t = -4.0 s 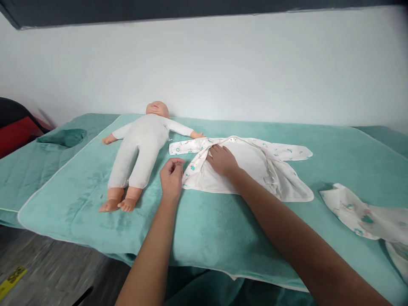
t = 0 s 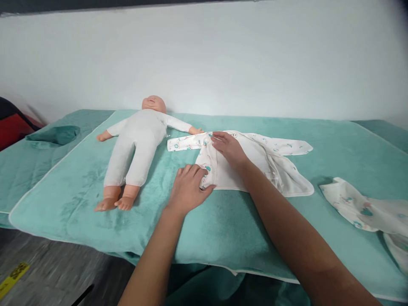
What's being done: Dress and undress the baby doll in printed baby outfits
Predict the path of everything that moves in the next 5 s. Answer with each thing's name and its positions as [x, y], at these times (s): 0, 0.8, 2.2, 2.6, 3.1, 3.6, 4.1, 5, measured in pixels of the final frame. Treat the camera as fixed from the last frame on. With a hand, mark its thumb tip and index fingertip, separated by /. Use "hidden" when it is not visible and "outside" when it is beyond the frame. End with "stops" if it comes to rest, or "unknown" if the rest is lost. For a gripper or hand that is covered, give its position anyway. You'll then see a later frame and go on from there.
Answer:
baby doll with white cloth body: [139, 136] [139, 136] [139, 136] [139, 136] [139, 136] [139, 136] [139, 136] [126, 122]
white printed baby shirt: [239, 166] [237, 161] [240, 163] [240, 163] [235, 163] [229, 167] [226, 170] [256, 171]
left hand: [214, 185]/[207, 178] [184, 175]/[190, 166] [187, 173]/[196, 172] [186, 173]/[196, 170] [195, 176]/[195, 185] [194, 188]/[195, 194] [183, 193]/[185, 198] [126, 197]/[121, 196]
right hand: [213, 143]/[213, 135] [261, 158]/[251, 150] [287, 163]/[291, 165] [284, 167]/[277, 156] [260, 177]/[256, 161] [209, 140]/[210, 143] [207, 138]/[205, 138] unknown

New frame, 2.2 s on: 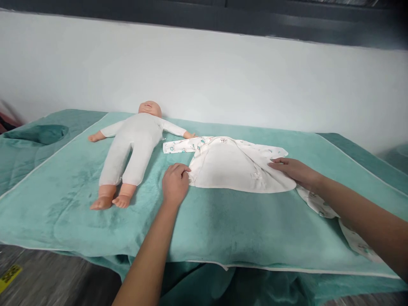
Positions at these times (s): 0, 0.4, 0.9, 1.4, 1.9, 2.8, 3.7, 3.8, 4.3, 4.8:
baby doll with white cloth body: [136, 139] [136, 139] [136, 139] [136, 139] [136, 139] [128, 124] [237, 151] [237, 151] [231, 161] [242, 160]
white printed baby shirt: [229, 165] [230, 165] [225, 165] [221, 168] [218, 171] [244, 176] [244, 176] [244, 176] [258, 175] [210, 170]
left hand: [183, 174]/[191, 173] [182, 173]/[191, 171] [190, 176]/[190, 184] [190, 187]/[191, 192] [180, 191]/[181, 196] [125, 194]/[120, 193] [249, 224]/[243, 215] [235, 206]/[233, 213] [203, 157]/[204, 155] [190, 141]/[191, 144]
right hand: [268, 165]/[271, 167] [266, 169]/[260, 160] [247, 177]/[243, 163] [203, 144]/[203, 147] [200, 143]/[198, 143] unknown

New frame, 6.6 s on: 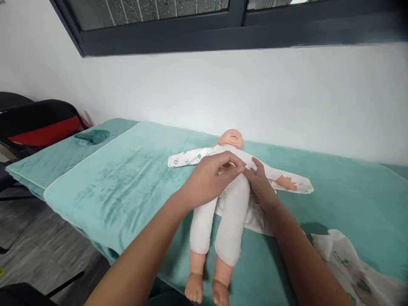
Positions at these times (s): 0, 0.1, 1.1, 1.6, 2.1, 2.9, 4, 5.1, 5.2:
baby doll with white cloth body: [229, 187] [230, 187] [223, 177] [219, 180] [210, 176] [219, 186] [221, 173] [207, 185] [207, 185]
white printed baby shirt: [252, 200] [254, 202] [261, 201] [253, 199] [264, 186] [229, 176] [218, 162] [187, 199] [187, 199]
white printed baby pants: [351, 270] [351, 270] [351, 270] [351, 270] [351, 270] [351, 270] [351, 270] [192, 227] [187, 233]
left hand: [241, 167]/[241, 171] [235, 166]/[237, 169] [263, 171]/[263, 169] [252, 156]/[258, 154] [241, 163]/[243, 161] [214, 151]/[218, 149] [204, 168]/[205, 161] [164, 243]/[169, 213] [150, 233]/[155, 209]
right hand: [241, 166]/[253, 159] [241, 166]/[252, 159] [279, 171]/[280, 168] [268, 178]/[277, 186] [302, 161]/[291, 170] [251, 183]/[240, 172] [245, 187]/[246, 179] [212, 237]/[203, 216] [219, 247]/[222, 219]

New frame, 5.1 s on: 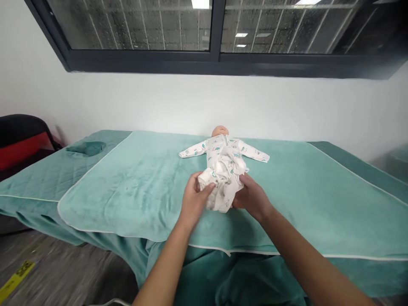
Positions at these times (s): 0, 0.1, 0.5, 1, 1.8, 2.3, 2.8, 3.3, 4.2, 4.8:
white printed baby pants: [222, 179] [221, 182] [215, 173] [207, 164] [231, 198] [218, 201] [226, 215] [229, 222] [240, 209] [236, 187]
left hand: [215, 183]/[207, 174] [208, 176]/[201, 171] [214, 145]/[203, 149] [198, 123]/[200, 130] [243, 176]/[237, 165] [230, 160]/[231, 163] [237, 187]/[234, 176] [235, 215]/[235, 199] [254, 189]/[257, 191] [239, 158]/[241, 158]
right hand: [238, 175]/[226, 173] [243, 179]/[238, 171] [217, 211]/[209, 193] [227, 185]/[219, 177] [241, 131]/[243, 141] [250, 149]/[239, 152] [239, 206]/[222, 201] [245, 198]/[230, 199] [253, 193]/[251, 189] [248, 166]/[247, 167]

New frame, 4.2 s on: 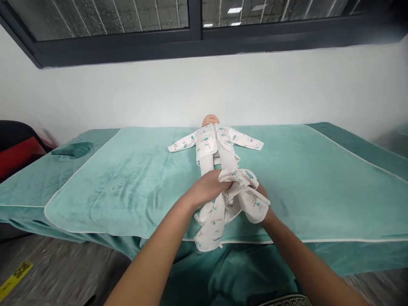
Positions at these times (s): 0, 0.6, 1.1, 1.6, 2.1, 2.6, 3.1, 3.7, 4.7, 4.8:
white printed baby pants: [228, 202] [226, 177] [229, 175] [223, 172] [220, 167] [219, 169] [220, 170] [220, 175] [221, 195] [221, 195]
left hand: [235, 183]/[240, 185] [225, 150]/[227, 149] [223, 164]/[224, 157] [217, 157]/[214, 152] [216, 155]/[213, 156] [209, 149]/[208, 149] [211, 151]/[211, 157] [208, 153]/[206, 154] [211, 195]/[207, 197] [210, 195]/[206, 197]
right hand: [240, 185]/[239, 181] [236, 156]/[236, 157] unknown

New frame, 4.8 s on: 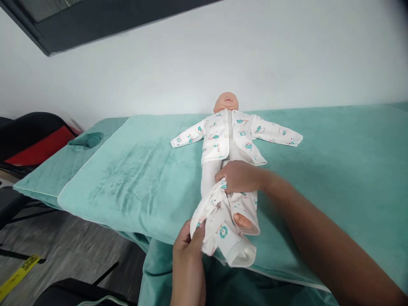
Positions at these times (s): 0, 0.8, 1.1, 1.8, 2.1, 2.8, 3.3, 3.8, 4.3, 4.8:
white printed baby pants: [226, 217] [223, 210] [224, 208] [222, 214] [222, 217] [226, 222] [223, 210] [219, 187] [221, 185] [225, 189]
left hand: [209, 220]/[206, 214] [199, 192]/[202, 196] [201, 190]/[206, 192] [211, 226]/[210, 205] [216, 231]/[212, 208] [212, 239]/[213, 222] [201, 206]/[202, 202] [199, 163]/[203, 162] [197, 154]/[199, 150] [211, 160]/[210, 153]
right hand: [225, 190]/[224, 192] [223, 199]/[215, 186] [220, 194]/[215, 185] [229, 205]/[217, 192] [232, 214]/[223, 197] [229, 216]/[224, 203] [226, 197]/[222, 193] [221, 178]/[220, 177] [220, 172]/[224, 169] [239, 150]/[246, 151]

